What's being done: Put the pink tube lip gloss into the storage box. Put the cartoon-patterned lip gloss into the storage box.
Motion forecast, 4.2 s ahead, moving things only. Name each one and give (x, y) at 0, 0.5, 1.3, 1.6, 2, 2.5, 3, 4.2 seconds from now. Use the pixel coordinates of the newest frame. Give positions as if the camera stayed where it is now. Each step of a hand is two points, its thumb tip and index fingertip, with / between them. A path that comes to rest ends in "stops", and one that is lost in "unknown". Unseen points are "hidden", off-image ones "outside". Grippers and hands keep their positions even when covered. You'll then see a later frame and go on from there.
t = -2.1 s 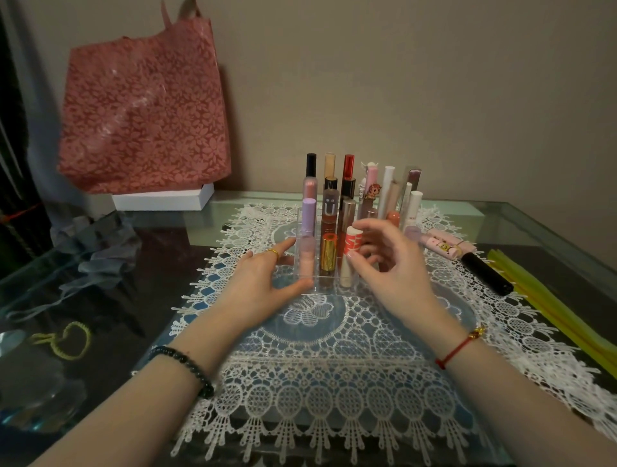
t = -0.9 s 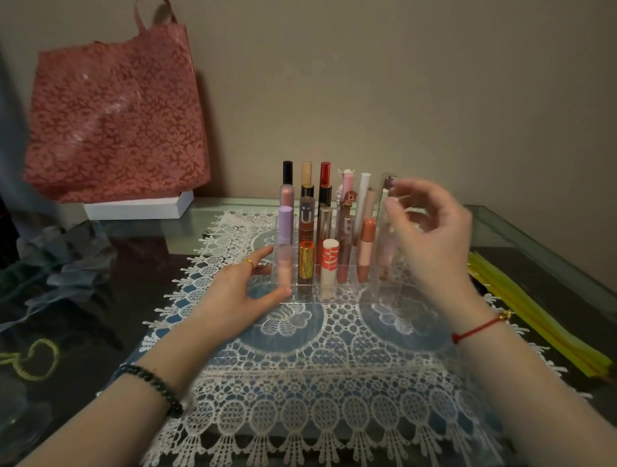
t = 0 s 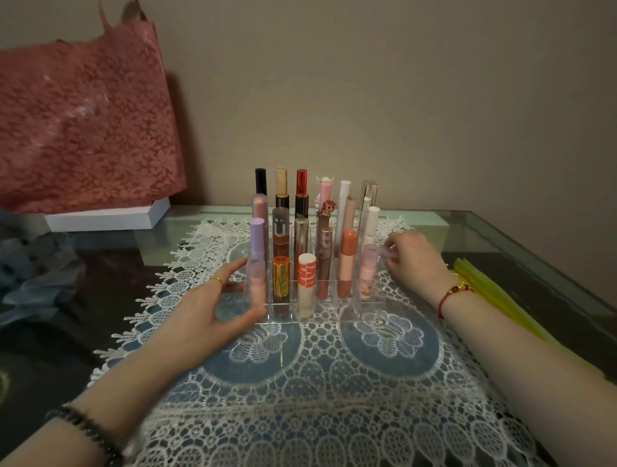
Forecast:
pink tube lip gloss: (388, 253) (411, 202) (332, 272) (328, 280) (327, 286) stops
cartoon-patterned pink lip gloss: (414, 260) (414, 260) (414, 260) (414, 260) (414, 260) (414, 260) (414, 260) (436, 174)
right hand: (384, 248)/(387, 250) (410, 184)/(422, 170) (327, 273)/(332, 244) (324, 280)/(327, 250) (323, 285)/(323, 259) (353, 252)/(349, 229) (409, 229)/(416, 209) (428, 176)/(446, 155)

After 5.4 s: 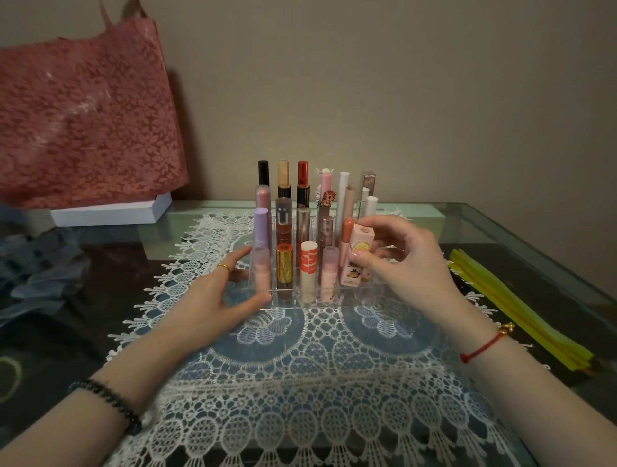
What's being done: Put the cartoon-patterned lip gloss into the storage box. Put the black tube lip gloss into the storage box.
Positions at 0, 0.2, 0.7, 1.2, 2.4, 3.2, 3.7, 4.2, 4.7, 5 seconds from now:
cartoon-patterned pink lip gloss: (357, 255) (356, 258) (351, 272) stops
black tube lip gloss: (459, 283) (459, 283) (459, 283) hidden (448, 244) (381, 258) (374, 272) stops
right hand: (349, 257)/(353, 223) (348, 259)/(350, 223) (343, 275)/(343, 237) (348, 268)/(348, 235) (435, 244)/(439, 230) (365, 261)/(376, 229) (361, 270)/(370, 245) (373, 221)/(368, 211) (358, 237)/(358, 234) (359, 239)/(362, 234)

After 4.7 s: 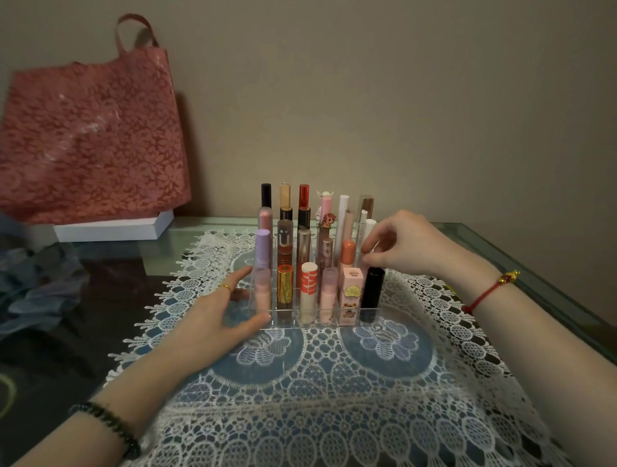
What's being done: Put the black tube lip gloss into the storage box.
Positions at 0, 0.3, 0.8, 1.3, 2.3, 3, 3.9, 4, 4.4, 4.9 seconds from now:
cartoon-patterned pink lip gloss: (351, 296) (351, 296) (351, 296) (351, 296) (351, 296) (351, 296) (351, 296) (351, 296) (350, 296) (356, 265)
left hand: (275, 322)/(257, 261) (276, 320)/(256, 259) (275, 319)/(257, 259) (276, 318)/(254, 256) (276, 315)/(253, 255) (276, 316)/(254, 256) (276, 317)/(256, 256) (277, 317)/(257, 257) (276, 318)/(258, 255) (258, 279)/(229, 231)
right hand: (357, 259)/(357, 255) (358, 260)/(361, 256) (319, 216)/(316, 209) (293, 230)/(291, 226) (296, 235)/(292, 231) (298, 232)/(291, 228) (343, 264)/(339, 247) (345, 276)/(341, 256) (340, 288)/(338, 265) (357, 256)/(363, 240)

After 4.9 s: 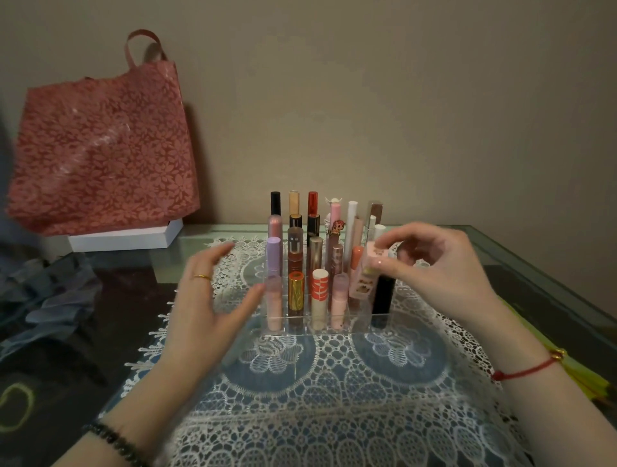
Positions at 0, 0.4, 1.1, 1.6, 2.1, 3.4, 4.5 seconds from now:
cartoon-patterned pink lip gloss: (367, 272) (330, 275) (300, 297) (347, 264) (365, 278) (361, 302) (361, 302)
left hand: (270, 287)/(240, 240) (326, 326)/(315, 269) (298, 301)/(303, 257) (304, 301)/(289, 248) (300, 333)/(261, 268) (291, 325)/(267, 272) (291, 324)/(267, 271)
right hand: (368, 263)/(374, 247) (364, 275)/(354, 251) (316, 318)/(316, 290) (357, 258)/(355, 227) (358, 264)/(350, 241) (360, 241)/(340, 230) (350, 250)/(347, 245)

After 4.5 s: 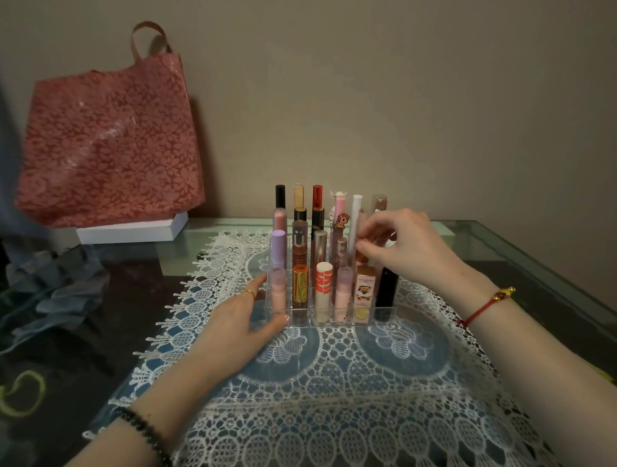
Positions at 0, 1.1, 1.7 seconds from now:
right hand: (354, 244)/(351, 239) (356, 277)/(351, 262) (383, 250)/(376, 242)

